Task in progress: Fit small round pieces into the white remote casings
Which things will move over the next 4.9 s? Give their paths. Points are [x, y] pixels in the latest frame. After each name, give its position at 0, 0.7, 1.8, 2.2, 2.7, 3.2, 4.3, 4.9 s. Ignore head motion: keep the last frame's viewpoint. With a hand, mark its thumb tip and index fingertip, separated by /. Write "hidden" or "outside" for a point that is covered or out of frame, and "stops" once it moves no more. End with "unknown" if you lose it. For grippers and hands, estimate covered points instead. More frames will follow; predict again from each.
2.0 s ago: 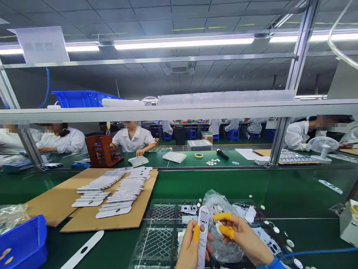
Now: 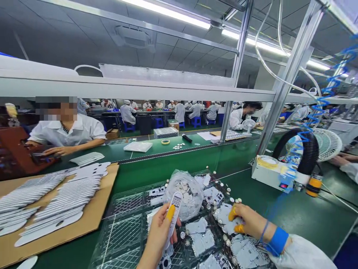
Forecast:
white remote casing: [172, 217] [172, 224] [157, 210] [165, 203] [168, 204] [142, 195] [154, 184] [154, 184]
white remote casing: [25, 265] [25, 265] [25, 265] [25, 265] [25, 265] [25, 265] outside [161, 263]
white circuit board with speaker: [227, 215] [284, 219] [164, 200] [169, 196] [171, 199] [143, 191] [156, 181] [156, 181]
left hand: [177, 210]/[177, 207] [179, 211]/[176, 212] [169, 224]/[179, 203] [176, 211]/[179, 201] [176, 214]/[180, 206] [145, 200]/[147, 202] outside unknown
right hand: [238, 225]/[232, 219] [282, 210]/[285, 212] [177, 200]/[178, 193] [177, 199]/[180, 190] [179, 198]/[179, 200] [189, 203]/[184, 199] [181, 199]/[181, 194] [182, 197]/[181, 195]

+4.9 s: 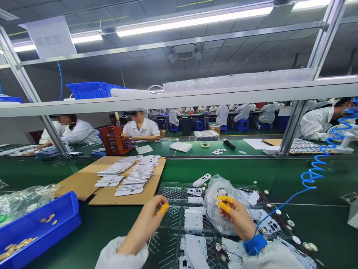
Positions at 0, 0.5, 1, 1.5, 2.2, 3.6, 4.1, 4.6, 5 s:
white remote casing: [196, 253] [198, 233] [200, 218] [207, 216] [206, 215] [204, 213] [201, 212] [205, 214] [205, 214]
white circuit board with speaker: hidden hidden hidden hidden hidden outside [205, 202] [207, 205] [207, 205]
small round white piece: [219, 202] [216, 203] [217, 198] [209, 206] [207, 209] hidden hidden hidden hidden
right hand: [220, 202]/[219, 199] [218, 205]/[217, 199] [219, 202]/[218, 195] [211, 208]/[213, 207] [234, 193]/[230, 195] outside [206, 196]/[209, 191] [212, 200]/[214, 195] [213, 200]/[215, 196]

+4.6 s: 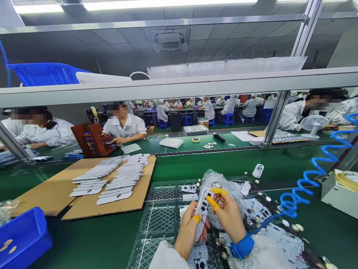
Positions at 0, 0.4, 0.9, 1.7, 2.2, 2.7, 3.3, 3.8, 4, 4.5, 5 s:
white remote casing: [201, 214] [202, 213] [202, 213] [202, 213] [202, 213] [203, 214] [177, 201] [172, 170] [171, 169] [204, 163] [204, 163]
white circuit board with speaker: [204, 205] [204, 205] [204, 205] [204, 206] [204, 205] [205, 208] [176, 196] [174, 168] [173, 168] [206, 162] [206, 162]
left hand: [202, 215]/[205, 214] [203, 215]/[205, 214] [203, 216]/[206, 214] [203, 214]/[206, 214] [204, 211]/[205, 215] [207, 213]/[207, 216] [183, 199]/[182, 202] [180, 170]/[174, 164] [175, 173]/[172, 166] [109, 206]/[117, 194] [108, 202]/[119, 189]
right hand: [209, 199]/[211, 193] [210, 199]/[211, 194] [211, 200]/[211, 195] [211, 199]/[211, 194] [209, 198]/[208, 198] [212, 199]/[210, 206] [222, 202]/[219, 201] [222, 208]/[218, 203] [221, 207]/[218, 205] [222, 211]/[217, 211] [222, 211]/[218, 211]

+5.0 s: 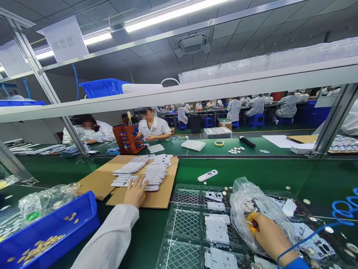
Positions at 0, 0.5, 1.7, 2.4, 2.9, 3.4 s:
bunch of white remote casings: [149, 185] [154, 180] [138, 207] outside hidden hidden
left hand: [140, 194]/[149, 183] [145, 187]/[154, 175] [144, 209]/[147, 199] outside outside unknown
right hand: [256, 227]/[251, 226] [256, 227]/[250, 225] [258, 230]/[252, 219] outside unknown

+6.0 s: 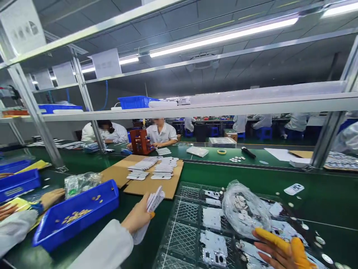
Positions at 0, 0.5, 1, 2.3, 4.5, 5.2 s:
white remote casing: hidden hidden [148, 214] [208, 203] [219, 214] [217, 219]
left hand: [152, 215]/[157, 199] [159, 224]/[159, 207] [143, 241]/[153, 231] [209, 204]/[211, 205] [225, 218]/[222, 221] [220, 230]/[231, 219]

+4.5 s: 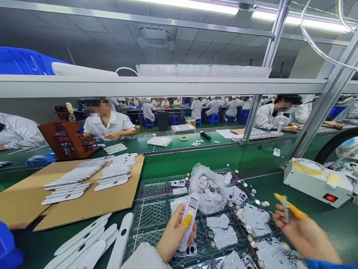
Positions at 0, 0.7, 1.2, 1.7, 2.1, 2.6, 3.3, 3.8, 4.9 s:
white remote casing: [188, 221] [186, 226] [187, 224] [188, 220] [173, 200] [180, 187] [188, 170] stops
white remote casing: [121, 241] [121, 241] [121, 241] [121, 241] [121, 241] [121, 241] [121, 241] [118, 254] [192, 204]
white circuit board with speaker: hidden [191, 211] [190, 212] [190, 212] [174, 192] [180, 181] [187, 167] stops
small round white piece: hidden hidden hidden hidden hidden hidden [207, 188] [207, 188] [196, 196]
left hand: [193, 214]/[191, 217] [191, 231]/[200, 212] [194, 226]/[201, 213] [194, 221]/[200, 217] [174, 203]/[174, 203] unknown

